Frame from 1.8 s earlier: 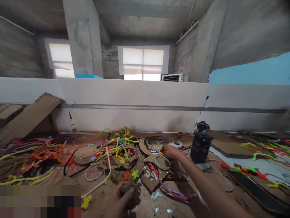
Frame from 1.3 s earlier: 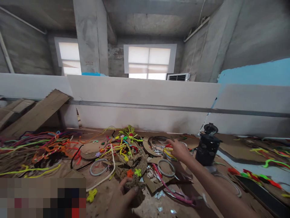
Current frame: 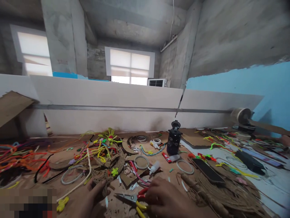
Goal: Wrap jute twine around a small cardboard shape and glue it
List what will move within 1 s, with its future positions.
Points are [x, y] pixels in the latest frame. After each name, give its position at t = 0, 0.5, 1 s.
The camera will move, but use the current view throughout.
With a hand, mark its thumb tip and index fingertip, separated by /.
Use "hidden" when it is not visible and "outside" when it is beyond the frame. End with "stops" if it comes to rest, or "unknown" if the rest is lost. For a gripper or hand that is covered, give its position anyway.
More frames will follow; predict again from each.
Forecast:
small white glue bottle: [155, 168] [157, 162] [160, 158]
right hand: [154, 200]/[147, 197] [160, 165]/[157, 162] [161, 161]/[161, 159]

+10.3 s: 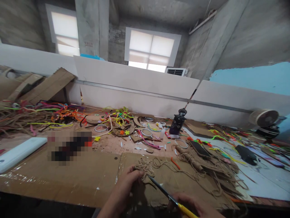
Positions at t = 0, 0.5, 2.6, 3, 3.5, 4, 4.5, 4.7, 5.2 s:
scissors with red and yellow handles: [174, 202] [174, 201] [175, 190] [165, 178] [184, 186] stops
left hand: [143, 173]/[142, 174] [144, 173]/[143, 174] [144, 168]/[141, 172] [146, 168]/[143, 170] [150, 172]/[147, 166] [151, 171]/[147, 169] [151, 170]/[147, 169] stops
right hand: outside/[168, 213] outside/[169, 214] [177, 201]/[169, 185] [167, 179]/[159, 173] [149, 172]/[148, 172] [150, 175]/[149, 178] [149, 175]/[148, 179] [149, 175]/[149, 179] [146, 174]/[148, 176]

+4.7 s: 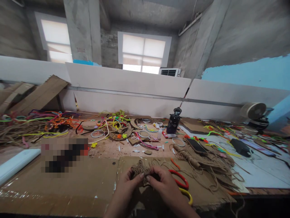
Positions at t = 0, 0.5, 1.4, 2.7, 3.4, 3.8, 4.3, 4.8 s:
left hand: [148, 173]/[145, 172] [146, 173]/[144, 171] [148, 177]/[147, 175] [147, 174]/[144, 175] [145, 175]/[142, 172] [145, 173]/[140, 171] [145, 174]/[143, 170] [140, 169]/[141, 169]
right hand: [147, 178]/[147, 182] [145, 177]/[147, 179] [147, 172]/[151, 178] [146, 174]/[149, 175] [147, 175]/[149, 173] [150, 170]/[148, 174] [148, 175]/[148, 177] [169, 179]/[166, 177]

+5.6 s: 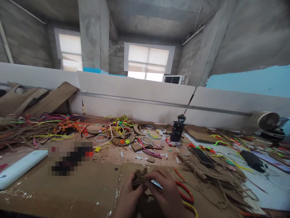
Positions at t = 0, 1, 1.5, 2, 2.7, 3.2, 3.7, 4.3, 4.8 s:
jute-wrapped cardboard star: [140, 179] [139, 178] [141, 179] [143, 181] [143, 181] [146, 182] [146, 182] [149, 181] [146, 182]
left hand: [147, 184]/[145, 177] [142, 178]/[139, 177] [144, 179]/[140, 177] [144, 178]/[143, 178] [145, 180]/[142, 181] [148, 181]/[146, 179] [151, 183]/[149, 182] [149, 183]/[149, 183] [146, 181]/[146, 181]
right hand: [148, 181]/[145, 182] [153, 181]/[150, 188] [153, 182]/[152, 188] [148, 185]/[151, 192] [151, 185]/[150, 188] [153, 181]/[151, 178] [155, 180]/[153, 182] [152, 182]/[150, 179] [150, 183]/[149, 181]

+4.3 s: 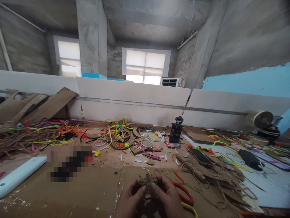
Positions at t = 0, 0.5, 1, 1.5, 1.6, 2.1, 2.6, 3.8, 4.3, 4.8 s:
jute-wrapped cardboard star: [148, 183] [146, 185] [147, 184] [146, 186] [146, 185] [146, 185] [146, 185] [135, 180] [136, 181] [137, 184]
scissors with red and yellow handles: [182, 197] [182, 197] [182, 197] [182, 197] [182, 197] [182, 197] [182, 197] [171, 186] [171, 196] [171, 203]
left hand: [148, 185]/[149, 185] [145, 183]/[146, 183] [145, 182]/[147, 183] [145, 183]/[146, 184] [145, 182]/[146, 184] [145, 182]/[146, 183] [146, 182]/[146, 183] [143, 182]/[138, 175] [143, 183]/[138, 179] [144, 186]/[140, 184]
right hand: [152, 184]/[150, 181] [150, 186]/[149, 184] [150, 185]/[149, 182] [148, 188]/[148, 186] [149, 187]/[148, 186] [149, 187]/[148, 186] [148, 187]/[148, 188] [173, 197]/[173, 187] [176, 216]/[162, 193] outside/[159, 202]

